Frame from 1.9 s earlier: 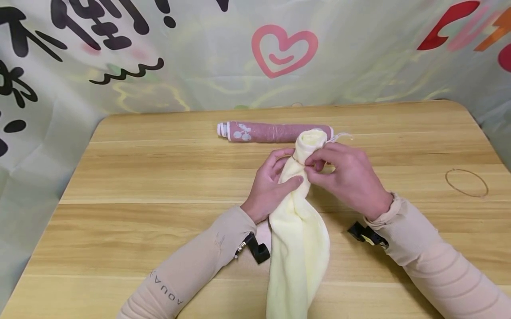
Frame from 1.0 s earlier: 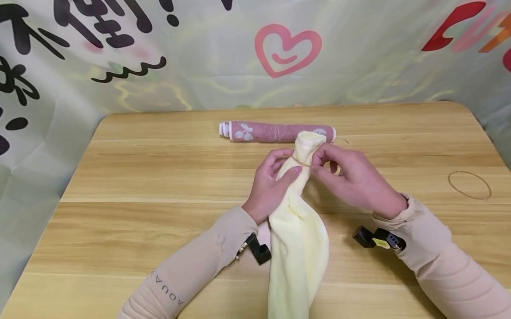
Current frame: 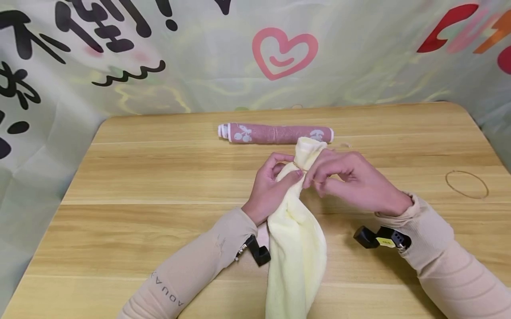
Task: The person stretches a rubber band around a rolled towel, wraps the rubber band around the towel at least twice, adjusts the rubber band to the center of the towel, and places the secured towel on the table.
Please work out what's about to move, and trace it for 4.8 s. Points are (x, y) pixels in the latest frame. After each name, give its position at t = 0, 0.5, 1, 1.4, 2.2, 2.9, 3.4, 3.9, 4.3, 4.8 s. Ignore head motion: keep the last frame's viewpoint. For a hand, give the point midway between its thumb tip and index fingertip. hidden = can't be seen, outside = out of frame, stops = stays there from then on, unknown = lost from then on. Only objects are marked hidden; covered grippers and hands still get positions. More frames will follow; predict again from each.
right hand: (324, 188) (313, 196) (303, 197) (291, 191) (295, 177) (302, 163) (298, 167) (305, 161) (313, 148) (319, 140)

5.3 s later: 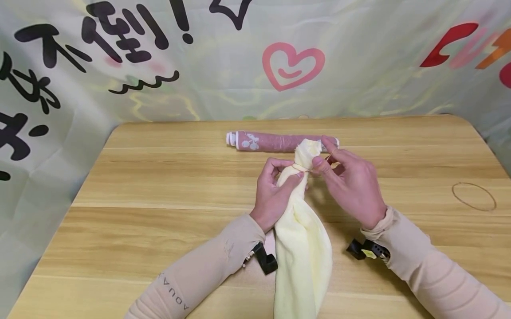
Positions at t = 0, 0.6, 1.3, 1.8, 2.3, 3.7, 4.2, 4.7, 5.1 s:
pale yellow towel: (303, 240) (304, 240) (305, 242) (306, 244) (306, 246) (308, 248) (314, 243) (337, 231) (337, 238)
tan rubber band: (307, 169) (307, 170) (316, 169) (318, 178) (317, 185) (320, 190) (324, 177) (344, 146) (333, 145)
left hand: (302, 169) (305, 172) (313, 181) (314, 187) (317, 188) (323, 189) (330, 192) (359, 228) (362, 255)
right hand: (324, 149) (320, 151) (318, 155) (318, 157) (317, 160) (323, 174) (337, 154) (358, 112) (338, 116)

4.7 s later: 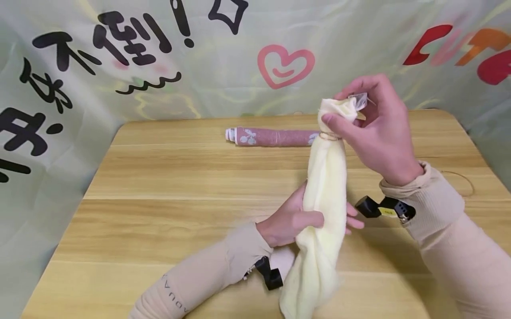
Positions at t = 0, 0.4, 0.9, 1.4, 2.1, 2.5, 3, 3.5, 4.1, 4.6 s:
pale yellow towel: (323, 211) (325, 219) (313, 228) (311, 234) (306, 231) (305, 229) (305, 229) (305, 229) (305, 231) (300, 230)
tan rubber band: (329, 136) (320, 136) (308, 158) (301, 173) (288, 170) (288, 169) (287, 168) (287, 170) (287, 176) (283, 180)
left hand: (343, 209) (346, 233) (322, 192) (308, 161) (297, 154) (294, 154) (293, 154) (293, 154) (296, 156) (289, 151)
right hand: (339, 106) (325, 110) (309, 136) (298, 155) (300, 167) (300, 170) (300, 171) (300, 174) (305, 186) (300, 191)

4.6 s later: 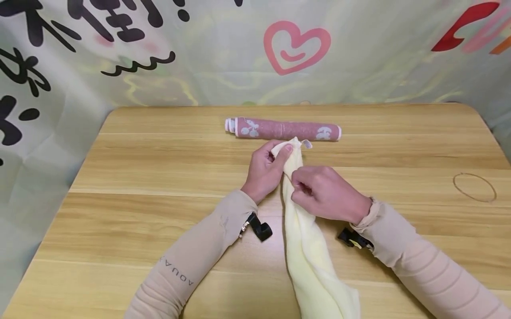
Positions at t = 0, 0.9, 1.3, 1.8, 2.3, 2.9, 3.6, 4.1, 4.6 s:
pale yellow towel: (305, 233) (294, 235) (297, 234) (295, 232) (297, 227) (296, 224) (297, 207) (291, 182) (291, 161)
tan rubber band: (289, 179) (282, 203) (282, 213) (283, 210) (290, 203) (292, 201) (294, 187) (284, 165) (276, 146)
left hand: (296, 146) (281, 141) (279, 140) (278, 138) (273, 135) (271, 130) (266, 113) (232, 94) (203, 104)
right hand: (307, 192) (296, 234) (302, 238) (304, 234) (294, 209) (298, 205) (294, 206) (309, 216) (344, 183)

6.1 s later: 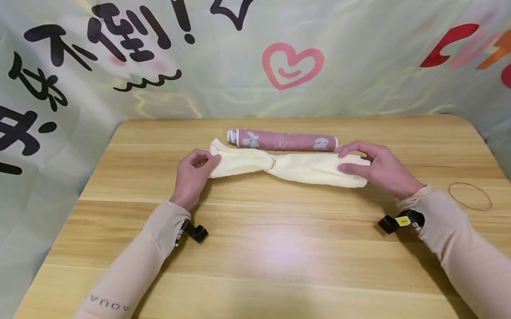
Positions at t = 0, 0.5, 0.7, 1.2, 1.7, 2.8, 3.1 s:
left hand: (220, 157) (222, 159) (222, 160) (221, 151) (242, 136) (260, 136) unknown
right hand: (343, 162) (339, 162) (339, 164) (341, 159) (327, 142) (311, 138) unknown

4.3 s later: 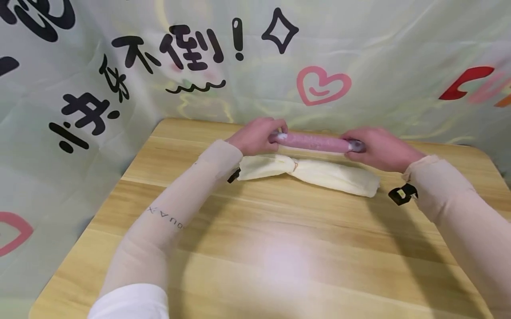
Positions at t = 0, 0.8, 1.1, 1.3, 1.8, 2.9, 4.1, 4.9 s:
rolled pink towel: hidden (325, 165) (328, 168) (331, 175) (332, 199) (318, 239) stops

